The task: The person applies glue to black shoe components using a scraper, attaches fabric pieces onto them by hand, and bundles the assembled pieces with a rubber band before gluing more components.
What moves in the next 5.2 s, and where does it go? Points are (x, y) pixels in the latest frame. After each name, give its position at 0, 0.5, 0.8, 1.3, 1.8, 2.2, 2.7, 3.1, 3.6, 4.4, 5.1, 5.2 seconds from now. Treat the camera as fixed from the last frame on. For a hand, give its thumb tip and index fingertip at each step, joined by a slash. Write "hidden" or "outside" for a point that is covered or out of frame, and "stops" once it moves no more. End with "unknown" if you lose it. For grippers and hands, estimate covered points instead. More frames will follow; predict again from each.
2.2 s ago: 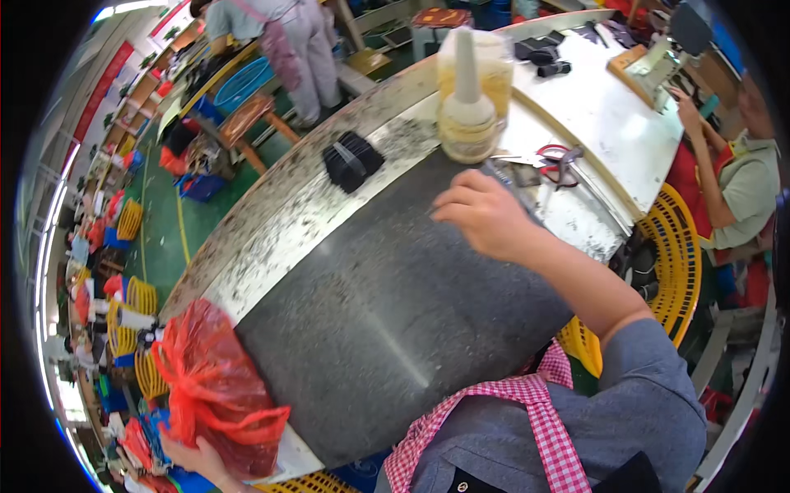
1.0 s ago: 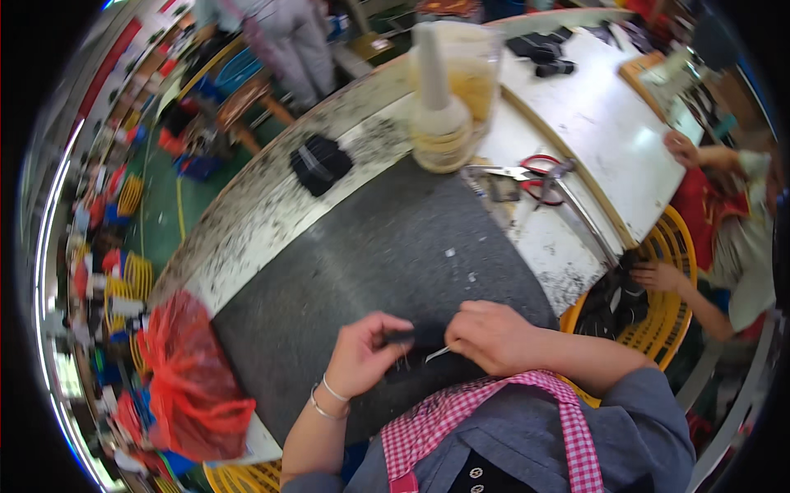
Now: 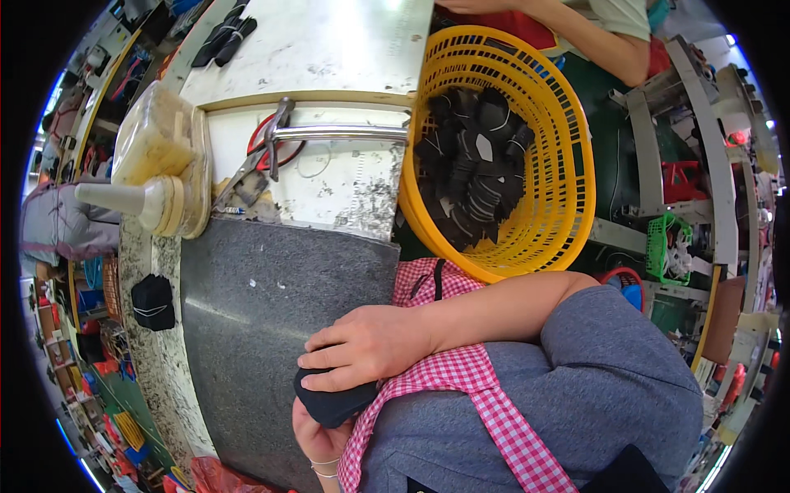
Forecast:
stack of black shoe pieces: (333, 394) (337, 383) (339, 365) (254, 361) (218, 293) (222, 291) (227, 289) (219, 294) stops
conical glue pot lid: (146, 202) (146, 202) (146, 202) (146, 202) (152, 180) (111, 132) (113, 133) (113, 133) (113, 133) hidden hidden hidden
green glue scraper: hidden hidden hidden hidden hidden (161, 206) (161, 206) (155, 196) (166, 195) (210, 229) (219, 239) (234, 257)
left hand: (313, 402)/(312, 359) (329, 393)/(304, 369) (342, 361)/(323, 346) (269, 347)/(251, 334) (240, 287)/(223, 276) (243, 292)/(226, 283) (238, 294)/(224, 286) (228, 299)/(209, 294) (240, 306)/(222, 296) (243, 305)/(222, 295) (243, 305)/(225, 296) (247, 306)/(233, 299)
right hand: (344, 381)/(313, 381) (338, 350)/(309, 314) (351, 354)/(340, 333) (150, 181)/(137, 129) (115, 183)/(131, 140) (80, 92)/(87, 80) (131, 188)/(127, 153) (159, 198)/(163, 181) (166, 188)/(169, 172) (200, 214)/(210, 207) (221, 236)/(224, 226) (232, 251)/(236, 242)

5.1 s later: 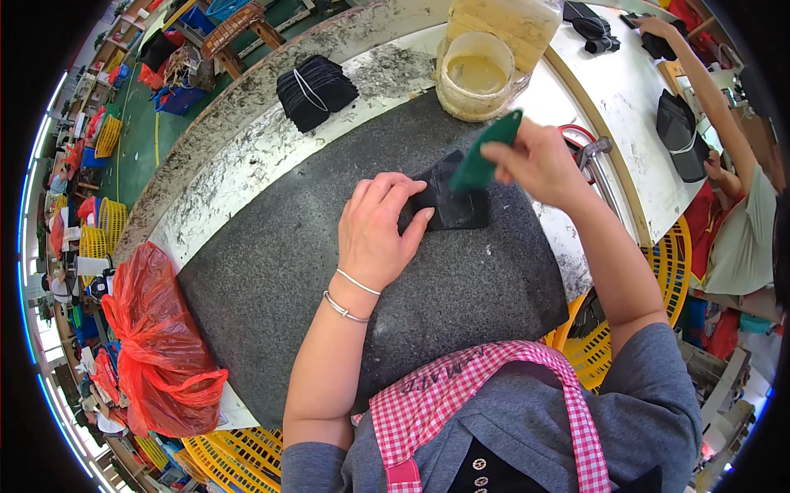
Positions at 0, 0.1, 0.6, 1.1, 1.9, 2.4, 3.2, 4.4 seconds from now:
green glue scraper: (485, 153) (493, 189) (476, 134) (487, 184) (490, 190) (524, 62) (475, 140) (499, 65)
black shoe piece: (452, 191) (444, 190) (347, 163) stops
black shoe piece: hidden hidden (451, 195) (442, 190) (305, 204) stops
black shoe piece: hidden hidden hidden hidden (453, 194) (371, 217) (286, 232) (286, 232)
left hand: (422, 213)/(419, 188) (422, 217)/(420, 198) (424, 214)/(420, 194) (421, 218)/(420, 204) (428, 217)/(421, 200) (336, 240)/(329, 232) (426, 217)/(420, 193) (385, 239)/(377, 221)
right hand: (484, 152)/(491, 147) (493, 181)/(496, 176) (479, 139)/(479, 132) (486, 189)/(487, 178) (490, 196)/(490, 185) (524, 65)/(525, 58) (473, 151)/(474, 142) (495, 65)/(500, 63)

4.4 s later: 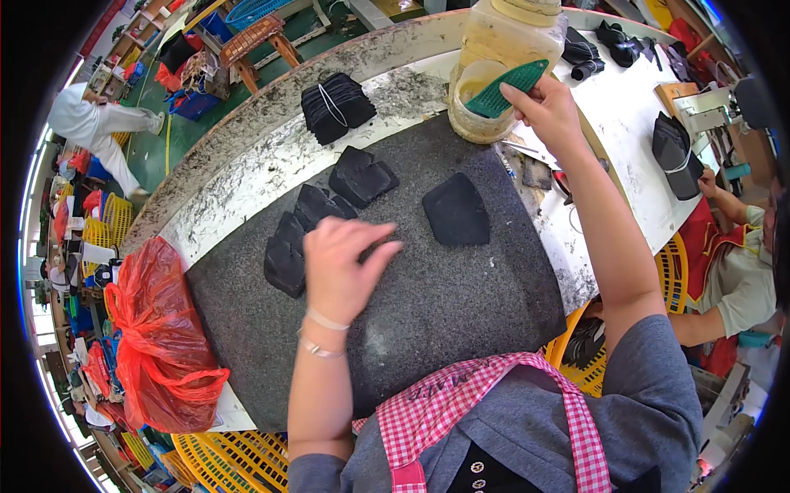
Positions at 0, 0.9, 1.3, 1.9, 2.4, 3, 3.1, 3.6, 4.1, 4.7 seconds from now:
green glue scraper: (505, 90) (489, 208) (498, 90) (483, 166) (490, 158) (495, 156) (484, 156) (497, 156) (541, 85) (495, 131)
black shoe piece: (457, 208) (451, 208) (278, 294) (285, 300) stops
black shoe piece: hidden hidden (462, 209) (462, 209) (462, 209) (254, 251) (256, 250) (263, 248) stops
black shoe piece: hidden hidden hidden hidden hidden (460, 210) (460, 210) (460, 210) (346, 234) (249, 292)
left hand: (395, 248)/(389, 230) (434, 230)/(430, 216) (251, 323)/(242, 308) (436, 233)/(430, 208) (438, 233)/(430, 210) (239, 267)/(230, 256) (285, 254)/(275, 241) (442, 229)/(435, 208) (314, 250)/(302, 244) (429, 229)/(421, 208)
right hand: (501, 90)/(505, 88) (489, 216)/(492, 210) (501, 91)/(505, 81) (482, 164)/(484, 164) (490, 163)/(492, 161) (494, 156)/(494, 156) (482, 157)/(483, 156) (496, 158)/(496, 154) (539, 86)/(541, 84) (494, 129)/(493, 128)

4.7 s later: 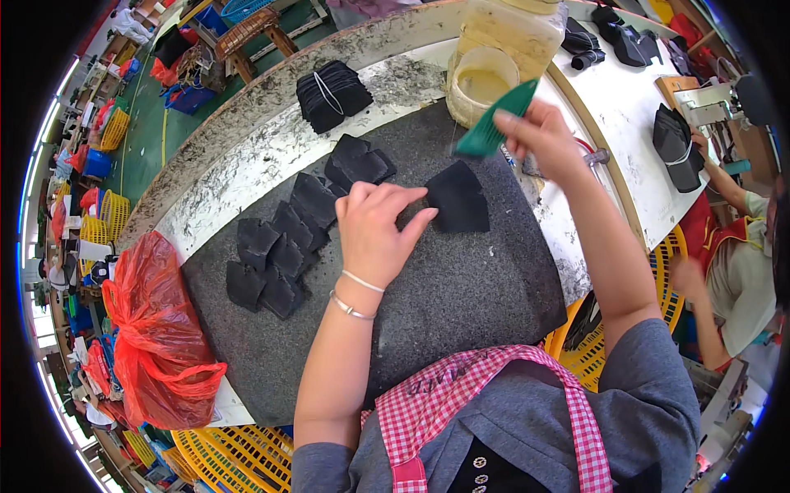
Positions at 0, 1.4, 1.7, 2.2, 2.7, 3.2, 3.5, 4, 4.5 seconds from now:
stack of black shoe pieces: (458, 198) (458, 198) (458, 198) (458, 198) (458, 198) (458, 198) (458, 198) (453, 201) (386, 322)
green glue scraper: (496, 120) (510, 78) (478, 143) (493, 198) (505, 82) (479, 156) (495, 165) (514, 61) (497, 58)
black shoe piece: hidden (463, 197) (463, 197) (454, 196) (314, 289) stops
left hand: (429, 218)/(420, 197) (437, 214)/(430, 194) (440, 215)/(433, 196) (439, 215)/(432, 205) (300, 303)/(289, 293) (437, 211)/(431, 193) (435, 213)/(430, 195) (433, 205)/(427, 199) (409, 331)/(391, 333)
right hand: (495, 117)/(495, 116) (506, 79)/(507, 79) (476, 153)/(481, 145) (497, 194)/(497, 188) (502, 83)/(507, 75) (476, 160)/(481, 150) (491, 175)/(490, 168) (518, 59)/(527, 45) (389, 100)/(386, 60)

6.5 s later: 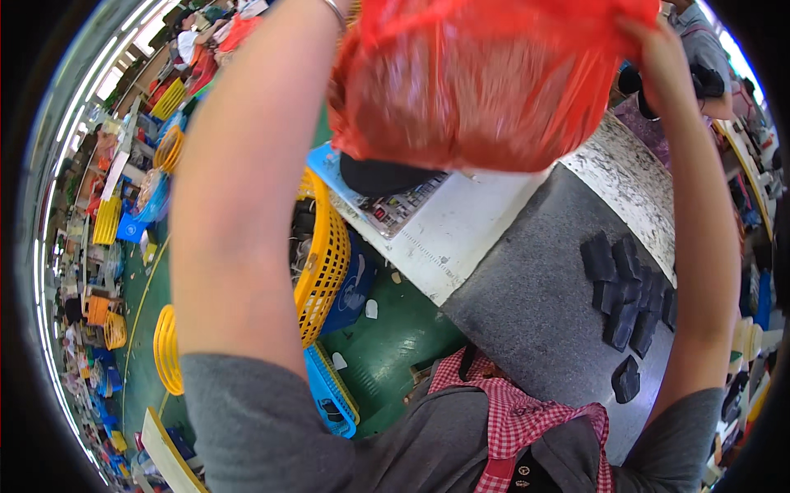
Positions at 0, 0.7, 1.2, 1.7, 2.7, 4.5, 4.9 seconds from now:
red plastic bag: (481, 80) (466, 164) (478, 156) (480, 145) (466, 168) (513, 176) (517, 171)
bunch of dark gray fabric pieces: hidden hidden hidden hidden hidden (536, 199) (562, 157)
left hand: outside (507, 187)/(518, 167) (526, 179)/(529, 177) (496, 187)/(497, 177) (456, 189)/(493, 197) (490, 296)/(512, 281) (490, 292)/(519, 266)
right hand: (607, 18)/(599, 9) (595, 141)/(589, 108) (599, 153)/(588, 141) (648, 97)/(640, 84) (560, 190)/(551, 179) (553, 204)/(529, 170) (587, 132)/(576, 102)

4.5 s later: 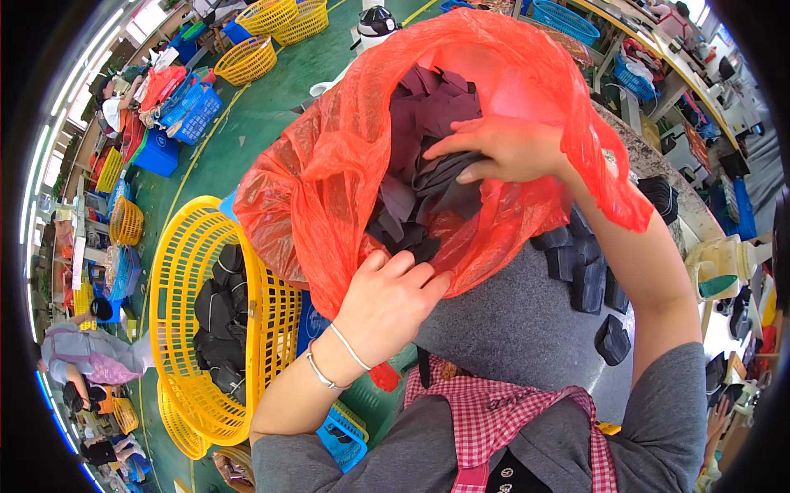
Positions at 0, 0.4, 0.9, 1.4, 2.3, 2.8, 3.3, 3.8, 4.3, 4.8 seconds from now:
red plastic bag: (413, 166) (411, 162) (403, 153) (383, 146) (425, 142) (425, 142) (425, 142) hidden hidden hidden
bunch of dark gray fabric pieces: (447, 182) (451, 131) (540, 119) (666, 285) (657, 357) hidden hidden hidden hidden hidden
blue rectangular plastic basket: (342, 438) (342, 438) (342, 438) (342, 438) (342, 438) (342, 438) (322, 412) (281, 416) (213, 398) (214, 397)
yellow rectangular plastic basket: hidden hidden hidden hidden hidden hidden hidden (321, 461) (325, 409) (332, 406)
left hand: (420, 299)/(440, 278) (420, 295)/(442, 260) (414, 164)/(430, 132) (394, 172)/(398, 139) (258, 475)/(235, 466) (372, 454)/(370, 452) (375, 438)/(389, 436) (324, 436)/(323, 440) (378, 399)/(368, 407) (391, 403)/(378, 403)
right hand: (464, 183)/(427, 155) (473, 94)/(456, 66) (553, 90)/(528, 91) (698, 289)/(684, 282) (681, 280)/(691, 241) (554, 333)/(531, 283) (357, 446)/(343, 443) (312, 417)/(309, 407) (234, 418)/(232, 425) (227, 419)/(228, 425)

